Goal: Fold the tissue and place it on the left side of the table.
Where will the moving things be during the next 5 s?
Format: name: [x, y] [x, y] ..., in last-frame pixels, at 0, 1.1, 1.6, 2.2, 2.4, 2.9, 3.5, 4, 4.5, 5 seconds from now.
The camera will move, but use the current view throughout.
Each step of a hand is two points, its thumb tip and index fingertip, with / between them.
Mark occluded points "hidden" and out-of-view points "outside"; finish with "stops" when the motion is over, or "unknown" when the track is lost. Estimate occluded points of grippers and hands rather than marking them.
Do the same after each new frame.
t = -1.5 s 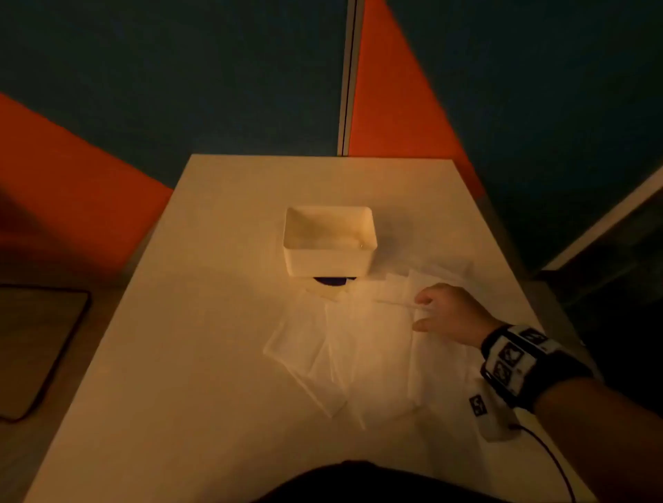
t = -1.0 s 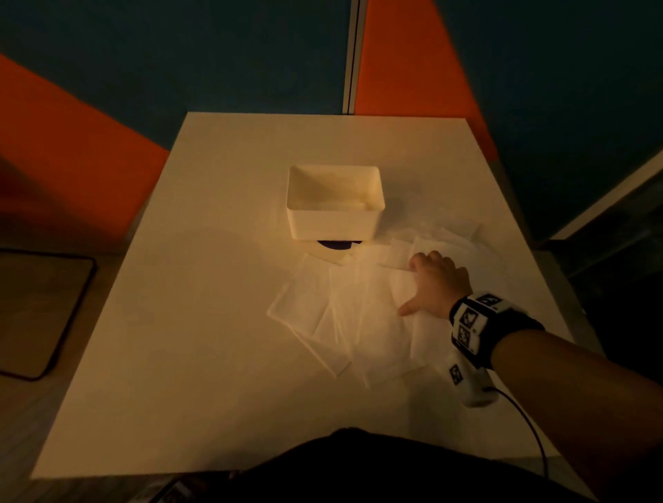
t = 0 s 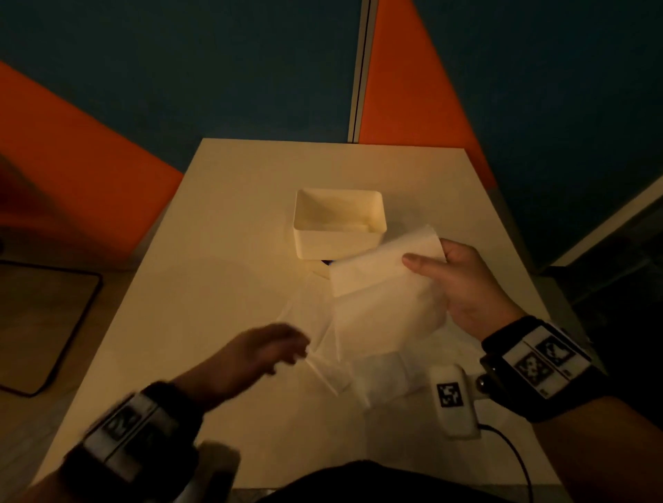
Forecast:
white tissue: [385, 296] [369, 304] [307, 293] [268, 300] [263, 296] [259, 295] [257, 263] stops
white tissue: hidden hidden [434, 317] [434, 317] [434, 310] [428, 315] [373, 259] [354, 266] [379, 266] [364, 301]
left hand: [309, 347]/[313, 346] [347, 276]/[354, 276] [299, 287]/[306, 273] [256, 313]/[257, 284] [251, 310]/[252, 280] [251, 304]/[252, 276] [390, 274]/[394, 255] [339, 253]/[349, 251] [344, 284]/[358, 264] [356, 285]/[373, 279]
right hand: [405, 257]/[399, 244] [396, 277]/[404, 285] [405, 301]/[412, 272] [415, 347]/[424, 287] [421, 328]/[427, 289] [444, 293]/[454, 312] [371, 259]/[368, 274] [395, 250]/[406, 238] [409, 263]/[400, 250] [381, 265]/[370, 258]

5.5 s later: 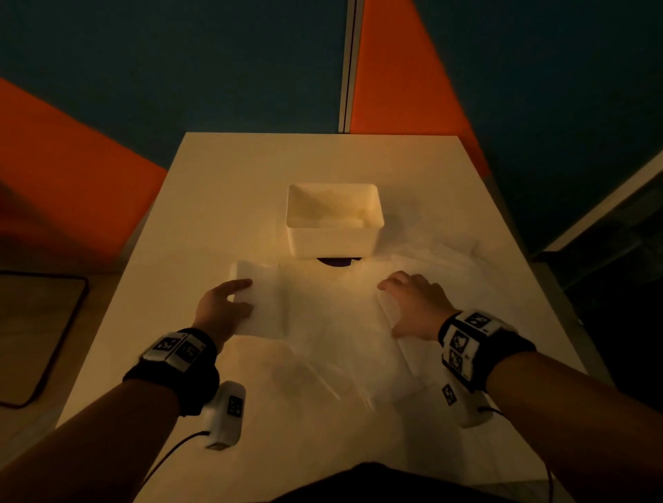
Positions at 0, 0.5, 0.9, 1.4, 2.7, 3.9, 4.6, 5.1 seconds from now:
white tissue: [260, 301] [256, 299] [253, 297] [243, 281] [243, 281] hidden hidden hidden
white tissue: [414, 332] [409, 330] [369, 327] [379, 267] [328, 296] [255, 297] [250, 296] [241, 275]
white tissue: hidden hidden hidden hidden [426, 325] [419, 323] [417, 318] [376, 274]
left hand: [248, 309]/[251, 282] [242, 316]/[243, 285] [243, 311]/[244, 286] [327, 261]/[339, 274] [315, 279]/[328, 263] [238, 308]/[241, 283] [236, 307]/[238, 287] [353, 273]/[360, 260]
right hand: [388, 331]/[378, 285] [379, 321]/[371, 295] [385, 288]/[384, 290] [407, 238]/[402, 230] [402, 260]/[398, 246] [432, 305]/[442, 316] [430, 302]/[445, 315] [372, 260]/[379, 272]

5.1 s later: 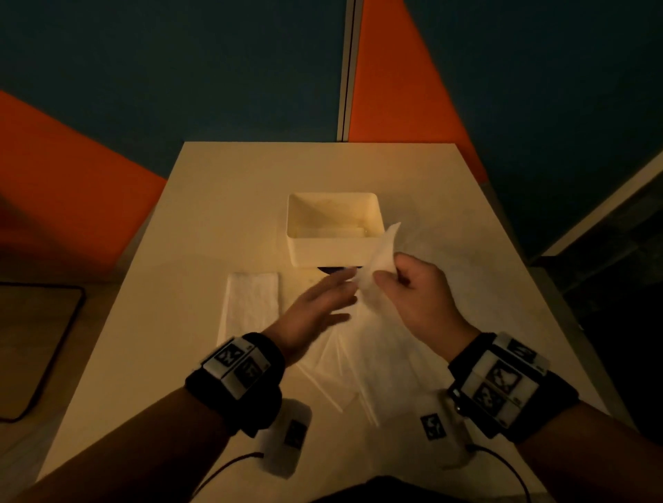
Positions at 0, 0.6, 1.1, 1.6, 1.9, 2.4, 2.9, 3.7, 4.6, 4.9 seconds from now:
white tissue: [379, 285] [360, 279] [401, 314] [357, 319] [282, 298] [258, 308] [257, 305] [260, 295] stops
white tissue: hidden hidden hidden hidden [380, 352] [380, 352] [386, 352] [403, 342] [375, 313] [373, 279]
left hand: [356, 284]/[362, 270] [344, 264]/[354, 264] [337, 301]/[363, 286] [339, 301]/[357, 282] [270, 296]/[274, 273] [238, 322]/[247, 297] [234, 318]/[245, 296] [250, 319]/[246, 295] [285, 294]/[272, 277] [338, 270]/[356, 276]
right hand: [375, 271]/[382, 283] [394, 272]/[396, 253] [420, 274]/[421, 278] [384, 272]/[374, 263] [389, 328]/[398, 283] [404, 344]/[408, 297] [357, 373]/[340, 323] [395, 330]/[391, 292] [386, 287]/[388, 290] [398, 264]/[388, 261]

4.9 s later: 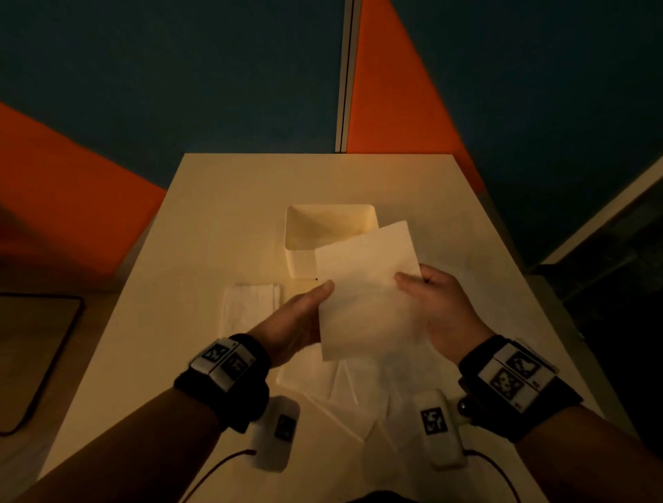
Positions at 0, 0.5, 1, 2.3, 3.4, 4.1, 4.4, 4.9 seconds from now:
white tissue: [370, 292] [372, 326] [354, 354] [252, 322] [245, 299] stops
white tissue: hidden hidden hidden [446, 345] [352, 296] [397, 332] [382, 367] [338, 311]
left hand: [335, 284]/[353, 289] [338, 307]/[349, 296] [343, 330]/[360, 314] [239, 329]/[237, 305] [329, 272]/[342, 261] [335, 319]/[360, 306] [354, 324]/[380, 312] [313, 307]/[328, 286]
right hand: [396, 277]/[385, 274] [407, 298]/[401, 290] [385, 303]/[373, 289] [434, 324]/[438, 328] [392, 288]/[397, 277] [415, 294]/[409, 292] [384, 306]/[383, 313] [412, 299]/[411, 279]

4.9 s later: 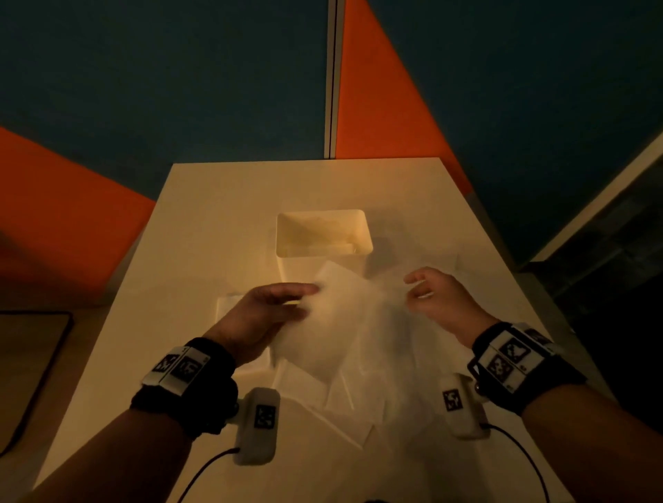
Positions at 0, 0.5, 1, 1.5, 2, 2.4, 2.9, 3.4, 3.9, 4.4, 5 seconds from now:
white tissue: [326, 319] [257, 327] [248, 328] [245, 329] [247, 331] [234, 319] [234, 319] [234, 319] [234, 319] [234, 319] hidden
white tissue: hidden [429, 337] [427, 336] [406, 328] [407, 327] [391, 281] [348, 286] [357, 311] [381, 323] [351, 355] [253, 342]
left hand: [306, 314]/[321, 293] [239, 338]/[239, 313] [220, 342]/[226, 319] [216, 334]/[227, 319] [225, 332]/[230, 319] [300, 316]/[304, 303] [341, 274]/[359, 275] [319, 271]/[344, 275] [314, 297]/[341, 294] [341, 325]/[360, 313] [248, 337]/[248, 314]
right hand: [404, 302]/[403, 282] [413, 389]/[399, 316] [408, 367]/[398, 316] [409, 354]/[398, 327] [410, 347]/[399, 327] [414, 284]/[412, 300] [346, 290]/[332, 274] [391, 286]/[378, 283] [408, 285]/[408, 288] [376, 282]/[365, 277] [405, 355]/[394, 298]

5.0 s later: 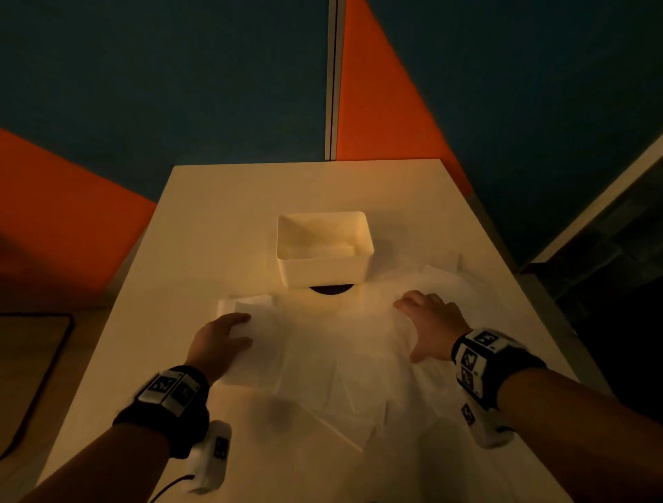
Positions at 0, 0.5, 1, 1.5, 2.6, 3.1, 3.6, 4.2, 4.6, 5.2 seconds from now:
white tissue: [254, 344] [248, 337] [248, 335] [237, 321] [237, 321] [237, 321] hidden hidden hidden hidden
white tissue: [435, 316] [432, 305] [431, 302] [412, 282] [350, 306] [370, 355] [277, 321] [249, 332] stops
white tissue: hidden hidden hidden hidden hidden hidden [420, 337] [407, 331] [389, 336] [405, 330]
left hand: [249, 340]/[249, 316] [239, 336]/[233, 312] [239, 334]/[233, 309] [303, 303]/[301, 294] [316, 277]/[335, 268] [333, 324]/[355, 323] [265, 317]/[267, 297] [237, 343]/[230, 317] [234, 339]/[229, 321] [236, 353]/[228, 333]
right hand: [407, 357]/[395, 300] [418, 339]/[422, 311] [429, 321]/[429, 315] [411, 280]/[413, 289] [385, 306]/[373, 286] [387, 309]/[389, 320] [415, 332]/[404, 302] [402, 345]/[386, 297] [394, 307]/[393, 303] [401, 343]/[392, 310]

